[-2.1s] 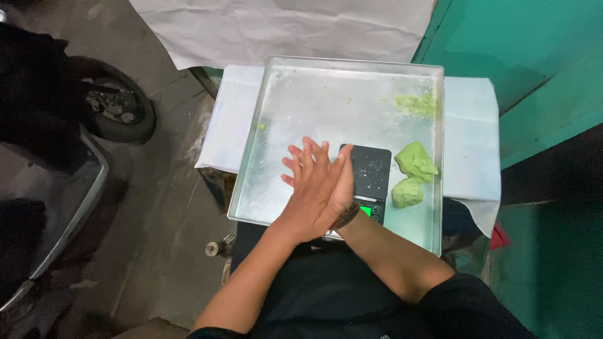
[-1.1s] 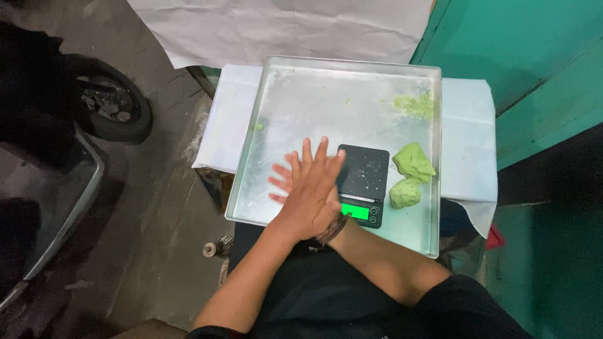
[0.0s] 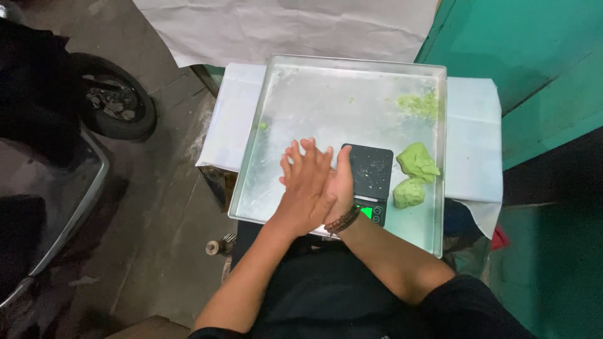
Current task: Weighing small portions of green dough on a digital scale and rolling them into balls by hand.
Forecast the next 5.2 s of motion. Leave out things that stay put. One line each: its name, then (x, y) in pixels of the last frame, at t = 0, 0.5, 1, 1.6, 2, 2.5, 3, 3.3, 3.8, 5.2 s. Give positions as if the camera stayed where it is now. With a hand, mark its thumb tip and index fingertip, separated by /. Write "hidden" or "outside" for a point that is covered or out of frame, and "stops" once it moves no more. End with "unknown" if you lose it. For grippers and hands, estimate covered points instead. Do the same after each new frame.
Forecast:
right hand: (370, 163)/(336, 160) (358, 155)/(321, 153) (345, 149)/(301, 147) (346, 151)/(299, 148) (342, 158)/(296, 152) (344, 152)/(298, 148) (345, 147)/(300, 144) (338, 150)/(294, 147) (345, 147)/(302, 143) (344, 148)/(302, 146)

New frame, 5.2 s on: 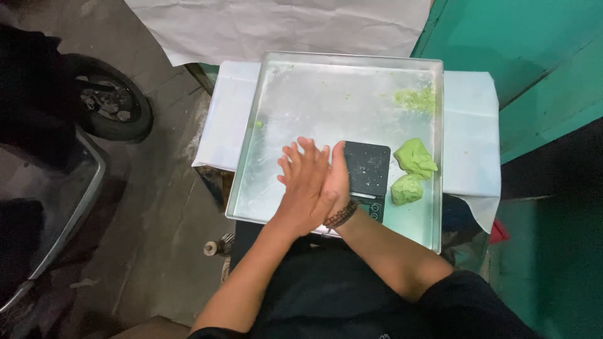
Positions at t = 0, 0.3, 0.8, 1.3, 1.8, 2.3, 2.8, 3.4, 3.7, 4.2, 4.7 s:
right hand: (343, 143)/(300, 141) (340, 142)/(293, 142) (345, 138)/(301, 140) (338, 143)/(297, 149) (338, 144)/(294, 146) (338, 144)/(292, 145) (338, 143)/(293, 142) (341, 146)/(300, 145) (330, 152)/(292, 153) (330, 147)/(291, 148) (334, 144)/(290, 147)

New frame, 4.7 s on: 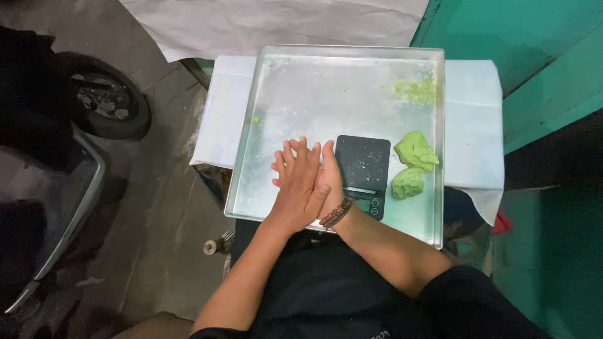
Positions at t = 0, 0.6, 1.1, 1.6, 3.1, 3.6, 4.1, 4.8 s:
left hand: (330, 185)/(316, 144) (331, 186)/(317, 144) (331, 189)/(314, 141) (330, 190)/(316, 142) (342, 200)/(331, 147) (345, 208)/(335, 149) (341, 203)/(331, 147) (341, 198)/(329, 146)
right hand: (331, 139)/(286, 143) (327, 141)/(283, 145) (338, 138)/(292, 139) (333, 141)/(289, 140) (344, 139)/(297, 134) (336, 141)/(293, 141) (335, 142)/(293, 140) unknown

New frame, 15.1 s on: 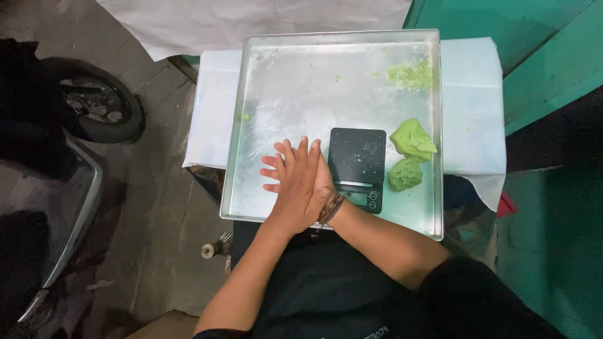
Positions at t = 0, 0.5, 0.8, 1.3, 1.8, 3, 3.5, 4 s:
right hand: (320, 134)/(280, 142) (319, 134)/(278, 143) (316, 137)/(277, 144) (314, 139)/(277, 147) (307, 142)/(275, 149) (319, 132)/(280, 137) (328, 135)/(282, 139) (315, 143)/(276, 149)

